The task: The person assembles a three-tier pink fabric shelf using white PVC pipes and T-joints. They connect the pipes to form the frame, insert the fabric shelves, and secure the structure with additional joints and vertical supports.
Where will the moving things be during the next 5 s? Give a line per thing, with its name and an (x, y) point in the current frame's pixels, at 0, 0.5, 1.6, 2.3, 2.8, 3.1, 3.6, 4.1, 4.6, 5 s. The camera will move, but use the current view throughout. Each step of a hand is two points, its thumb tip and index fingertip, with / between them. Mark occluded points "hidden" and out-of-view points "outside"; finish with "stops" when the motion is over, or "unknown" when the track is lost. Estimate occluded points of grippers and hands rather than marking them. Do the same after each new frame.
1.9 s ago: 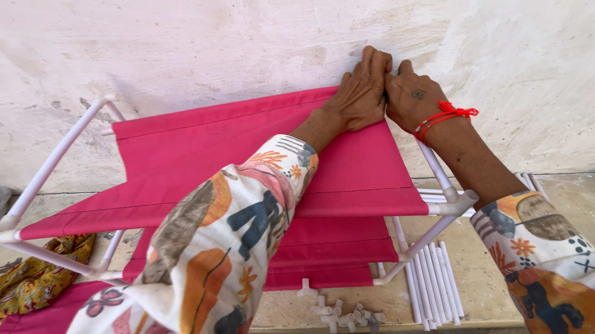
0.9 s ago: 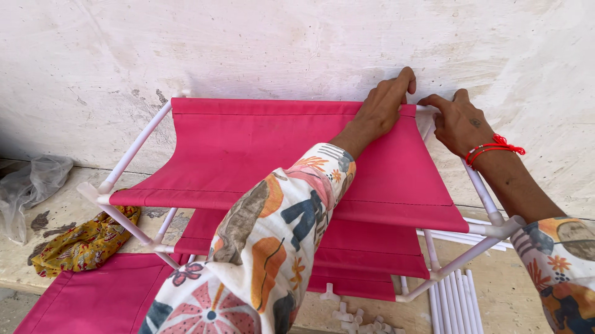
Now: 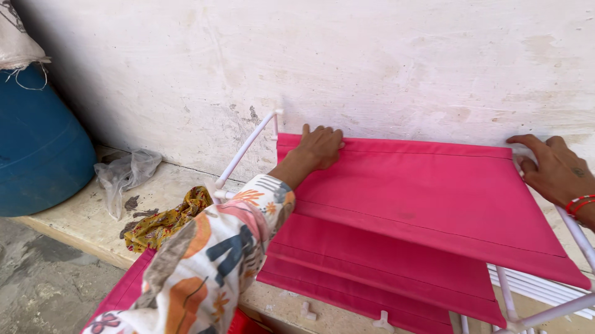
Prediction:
pink fabric shelf panel: (404, 190) (391, 182) (389, 174) (382, 174) (383, 175) (386, 175) (393, 177) stops
left hand: (343, 145)/(335, 145) (349, 144)/(349, 131) (292, 116)/(294, 110) (293, 121)/(293, 112) (295, 120)/(293, 110) (292, 125)/(294, 110) (291, 131)/(285, 89) (353, 205)/(355, 172) unknown
right hand: (527, 163)/(522, 146) (362, 156)/(359, 120) (302, 120)/(309, 104) (297, 121)/(298, 114) (296, 123)/(297, 119) (297, 121)/(298, 120) (300, 137)/(303, 108) (393, 223)/(396, 180) (496, 315)/(507, 266) outside

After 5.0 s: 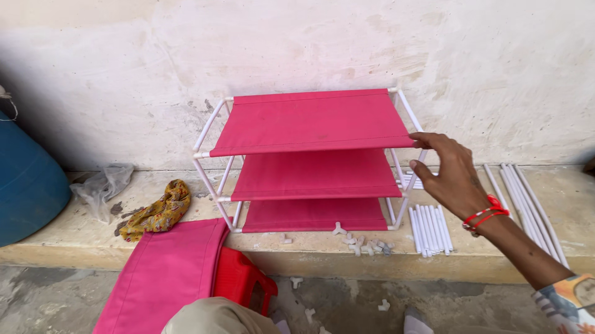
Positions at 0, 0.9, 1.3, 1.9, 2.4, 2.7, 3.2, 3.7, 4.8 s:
short white pipe: hidden hidden hidden hidden hidden hidden hidden (445, 218) (423, 127)
short white pipe: hidden hidden hidden hidden hidden hidden hidden (440, 219) (403, 126)
white Y-shaped connector: (338, 228) (338, 228) (342, 230) (347, 231) (335, 225) (336, 215) stops
left hand: outside (321, 268)/(338, 239) (329, 271)/(340, 250) (319, 257)/(328, 232) (321, 255)/(327, 225) (334, 254)/(338, 231) (371, 273)/(380, 255) (398, 261)/(403, 241) (403, 118)/(413, 129)
right hand: (413, 165)/(412, 137) (448, 193)/(451, 201) (417, 264)/(419, 255) (352, 238)/(346, 224) (351, 232)/(337, 220) (394, 228)/(388, 223) (456, 236)/(465, 228) (440, 234)/(453, 229) (418, 145)/(409, 133)

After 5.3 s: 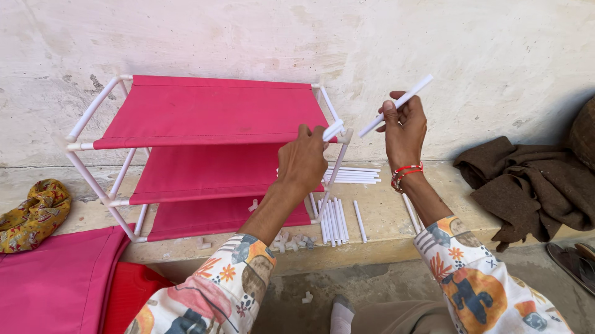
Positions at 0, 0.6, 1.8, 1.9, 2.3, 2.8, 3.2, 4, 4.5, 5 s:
short white pipe: (396, 106) (374, 99) (367, 99) stops
short white pipe: (327, 134) (322, 164) (248, 146) (222, 147) (78, 136) (15, 81) (14, 85) (6, 92) (25, 95) (25, 95)
short white pipe: (331, 135) (317, 166) (217, 140) (179, 143) (5, 137) outside outside outside outside (145, 107)
left hand: (321, 147)/(318, 141) (324, 166)/(336, 145) (251, 126)/(257, 128) (220, 128)/(229, 124) (80, 121)/(92, 110) (51, 148)/(44, 133) (59, 146)/(51, 133) (58, 148)/(49, 135) (27, 135)/(46, 131) (191, 87)/(190, 81)
right hand: (389, 104)/(391, 101) (364, 99)/(370, 96) (306, 112)/(312, 102) (250, 145)/(249, 127) (96, 160)/(89, 109) (31, 102)/(32, 79) (35, 107)/(31, 83) (32, 119)/(25, 97) (78, 139)/(73, 117) (197, 120)/(189, 75)

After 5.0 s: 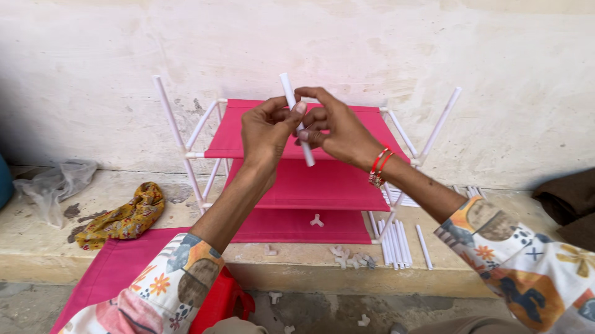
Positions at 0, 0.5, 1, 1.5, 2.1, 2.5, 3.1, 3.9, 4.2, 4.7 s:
short white pipe: (297, 120) (505, 34) (415, 67) (412, 68) (402, 67) (397, 83) stops
short white pipe: hidden hidden hidden hidden hidden hidden hidden (424, 238) (491, 202) (335, 58)
short white pipe: (424, 247) (424, 247) (424, 247) (424, 247) (424, 247) (424, 247) (424, 247) (437, 237) (499, 203) (334, 63)
left hand: (304, 104)/(298, 99) (405, 155)/(399, 125) (428, 154)/(421, 140) (427, 155)/(419, 142) (424, 154)/(417, 142) (423, 159)/(416, 139) (408, 214)/(402, 208) (398, 230)/(394, 224) (391, 211)/(384, 206) (330, 105)/(318, 37)
right hand: (304, 132)/(300, 95) (497, 32)/(507, 29) (409, 74)/(414, 67) (406, 75)/(412, 70) (400, 81)/(403, 74) (431, 104)/(434, 95) (408, 240)/(415, 243) (431, 251)/(439, 246) (481, 211)/(490, 209) (370, 53)/(345, 50)

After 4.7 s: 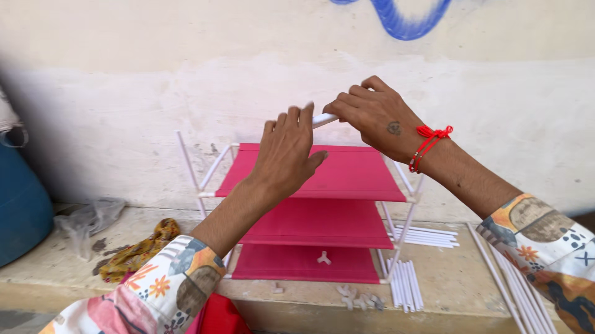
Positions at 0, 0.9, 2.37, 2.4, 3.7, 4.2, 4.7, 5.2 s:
short white pipe: (325, 118) (242, 109) (238, 125) (239, 125) (223, 140) stops
short white pipe: (322, 122) (148, 146) (213, 153) (212, 154) (299, 255) (242, 250) (199, 220) (163, 182)
white three-way connector: (278, 289) (278, 289) (278, 289) (278, 289) (278, 289) (267, 282) (254, 274) (211, 165)
left hand: (322, 154)/(310, 104) (166, 160)/(177, 163) (233, 165)/(232, 167) (233, 164)/(231, 166) (325, 241)/(317, 255) (248, 264)/(249, 258) (215, 231)/(222, 226) (200, 164)/(207, 168)
right hand: (352, 114)/(332, 112) (238, 99)/(242, 103) (237, 132)/(238, 126) (237, 133)/(239, 127) (313, 226)/(316, 209) (278, 305)/(270, 292) (252, 280)/(247, 267) (204, 174)/(206, 161)

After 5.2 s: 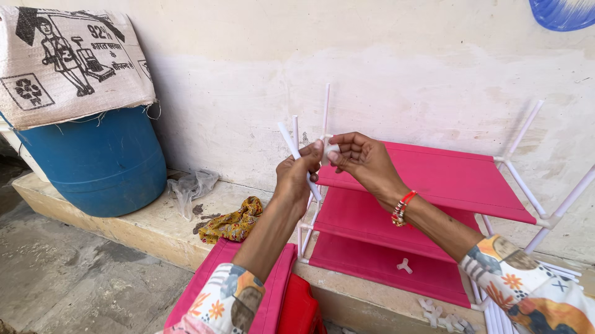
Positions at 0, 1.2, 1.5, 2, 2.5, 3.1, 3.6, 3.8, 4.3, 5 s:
short white pipe: (299, 161) (281, 122) (282, 125) (287, 126) (289, 122) (293, 97) (294, 118) (293, 109) (315, 130) (455, 313)
white three-way connector: (329, 148) (299, 112) (299, 112) (298, 117) (298, 113) (300, 118) (303, 123) (303, 123) hidden hidden
left hand: (322, 146)/(323, 151) (301, 130)/(296, 125) (301, 130)/(295, 126) (300, 130)/(298, 124) (298, 132)/(298, 126) (298, 108)/(304, 118) (314, 127)/(300, 125) (313, 123)/(301, 122) (337, 138)/(323, 138) (474, 310)/(463, 310)
right hand: (330, 157)/(331, 144) (301, 108)/(293, 102) (300, 110)/(294, 104) (299, 115)/(296, 108) (298, 114)/(299, 105) (341, 116)/(342, 112) (412, 186)/(409, 180) (419, 197)/(414, 190) (458, 253)/(456, 249) (532, 320)/(541, 309)

